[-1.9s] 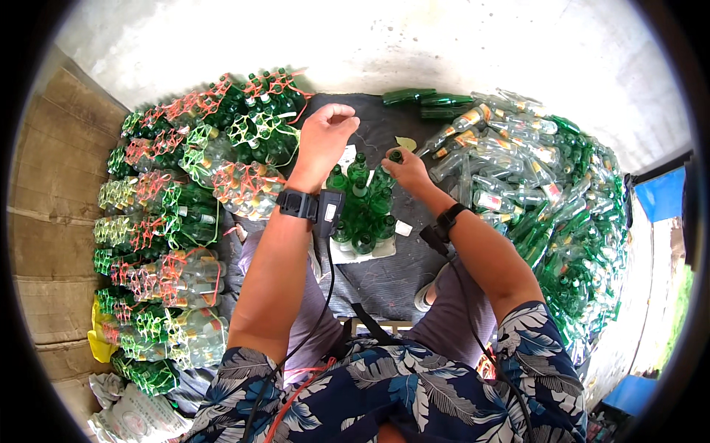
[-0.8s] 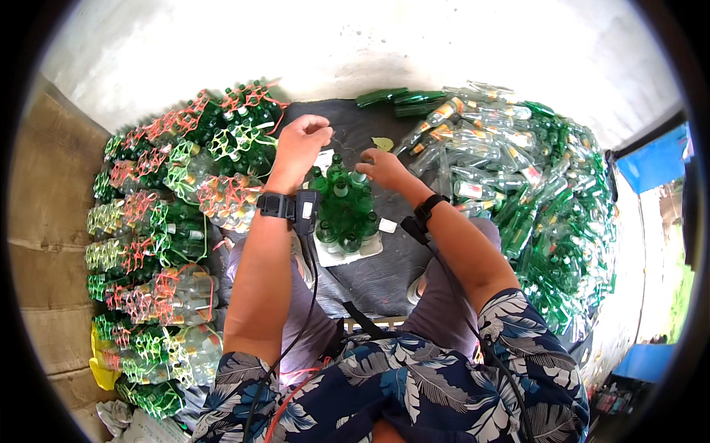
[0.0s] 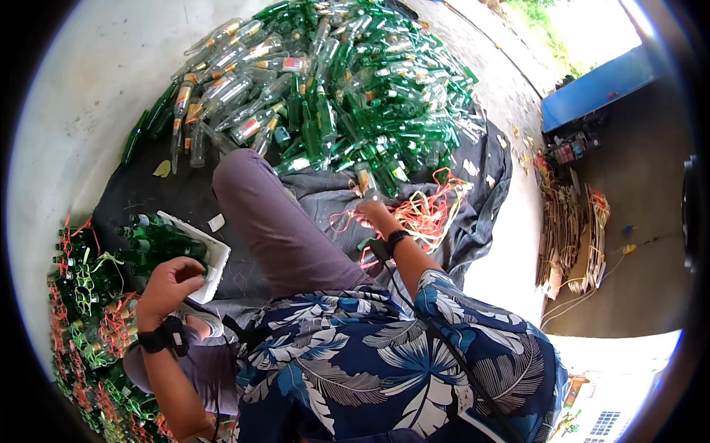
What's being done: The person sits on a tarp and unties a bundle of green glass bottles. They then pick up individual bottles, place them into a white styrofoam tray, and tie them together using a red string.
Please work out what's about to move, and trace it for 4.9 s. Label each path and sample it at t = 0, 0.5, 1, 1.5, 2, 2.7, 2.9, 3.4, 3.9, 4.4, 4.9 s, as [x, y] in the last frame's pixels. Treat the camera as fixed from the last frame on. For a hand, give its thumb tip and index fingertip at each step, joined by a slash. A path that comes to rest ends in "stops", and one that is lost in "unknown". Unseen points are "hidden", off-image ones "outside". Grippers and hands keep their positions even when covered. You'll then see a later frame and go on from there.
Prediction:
yellow-green plastic string: [446, 213] [446, 213] [446, 213] [445, 206] [474, 181] [371, 117] [361, 95] [306, 118] [257, 105] [217, 118] [258, 143]
tangle of red plastic string: [422, 218] [422, 218] [422, 218] [422, 218] [422, 218] [386, 177] [401, 220] [383, 215] [373, 192] [383, 186] [399, 188]
left hand: [201, 282]/[202, 272] [225, 296]/[223, 292] [226, 296]/[224, 290] [220, 301]/[220, 295] [224, 295]/[224, 287] [206, 265]/[204, 252] [227, 215]/[226, 189] [286, 106]/[303, 121] [81, 69]/[116, 43] [43, 106]/[53, 109] [143, 114]/[145, 116]
right hand: [361, 204]/[359, 207] [373, 262]/[371, 264] [412, 251]/[409, 250] [418, 240]/[418, 239] [456, 206]/[456, 204] [383, 68]/[378, 62] [382, 39]/[368, 20] [318, 88]/[301, 39] [368, 212]/[368, 213] [377, 169]/[372, 161] [395, 160]/[387, 158]

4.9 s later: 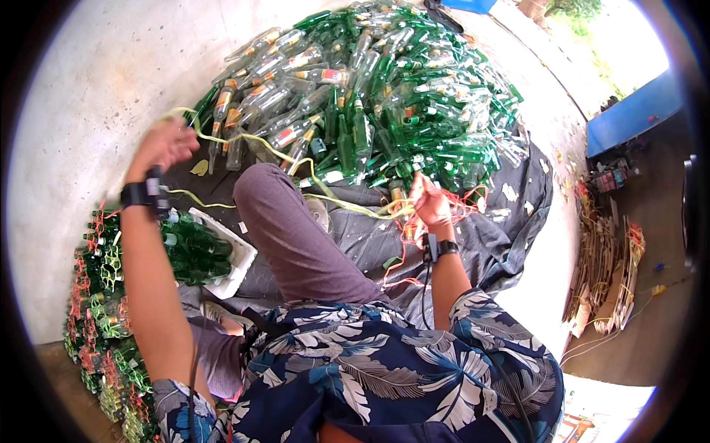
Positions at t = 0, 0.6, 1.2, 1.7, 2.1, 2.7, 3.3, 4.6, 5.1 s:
yellow-green plastic string: [283, 157] [333, 116] [269, 142] [324, 157] [313, 175] [358, 183] [352, 207] [343, 155] [358, 154]
tangle of red plastic string: [433, 213] [419, 205] [437, 167] [371, 149] [366, 176] [371, 195] [359, 189] [375, 200] [389, 197]
left hand: [180, 118]/[183, 118] [315, 129]/[321, 134] [176, 117]/[163, 105] [362, 168]/[362, 165] [359, 173]/[358, 176] [345, 176]/[345, 174] [363, 177]/[364, 175] [320, 138]/[322, 144] [336, 140]/[344, 150]
right hand: [432, 182]/[425, 179] [387, 101]/[376, 94] [423, 156]/[418, 155] [383, 171]/[381, 168] [369, 178]/[373, 178] [397, 189]/[391, 187] [375, 180]/[374, 172] [412, 202]/[410, 195] [450, 213]/[461, 206]

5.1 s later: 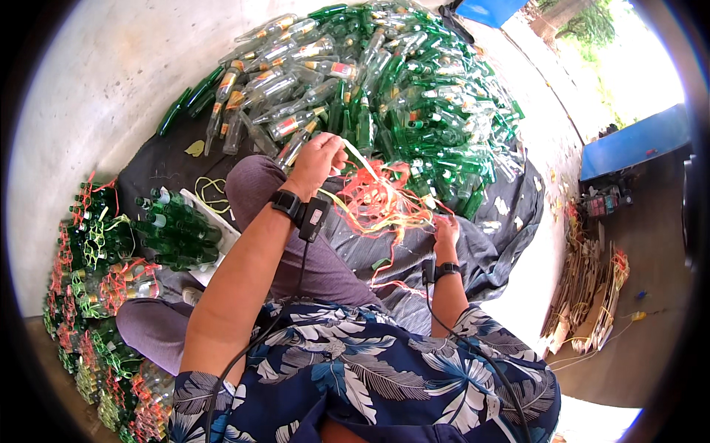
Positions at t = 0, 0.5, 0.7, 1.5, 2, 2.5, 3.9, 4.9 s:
yellow-green plastic string: [353, 153] [343, 171] [348, 169] [347, 153] [341, 150] [341, 148] [347, 164] [367, 178]
tangle of red plastic string: [375, 197] [331, 199] [334, 199] [355, 200] [347, 197] [359, 192] [352, 195] [350, 188]
left hand: [330, 137]/[337, 148] [342, 149]/[348, 158] [347, 149]/[353, 155] [351, 180]/[353, 179] [352, 173]/[350, 178] [346, 168]/[349, 167] [352, 189]/[358, 175] [336, 176]/[336, 163]
right hand: [432, 215]/[442, 209] [371, 199]/[370, 196] [344, 191]/[346, 186] [381, 183]/[378, 178] [368, 185]/[372, 185] [408, 183]/[414, 171] [369, 189]/[369, 184] [397, 179]/[397, 179]

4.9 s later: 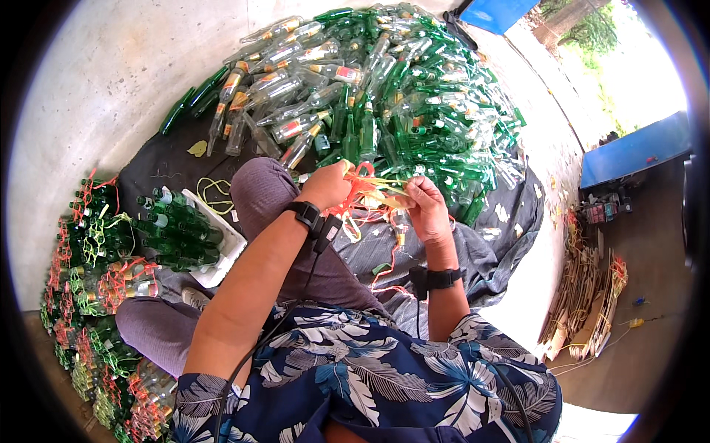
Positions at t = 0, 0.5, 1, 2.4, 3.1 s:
yellow-green plastic string: [377, 184] [367, 188] [389, 126] [218, 132] [246, 123]
tangle of red plastic string: [361, 194] [366, 199] [333, 213] [450, 199] [478, 264]
left hand: [347, 181]/[347, 168] [359, 176]/[365, 171] [358, 87]/[384, 74] [166, 50]/[178, 45] [196, 88]/[205, 87]
right hand: [408, 187]/[408, 187] [434, 210]/[432, 213] [353, 201]/[354, 199] [529, 206]/[525, 207] [430, 272]/[429, 275]

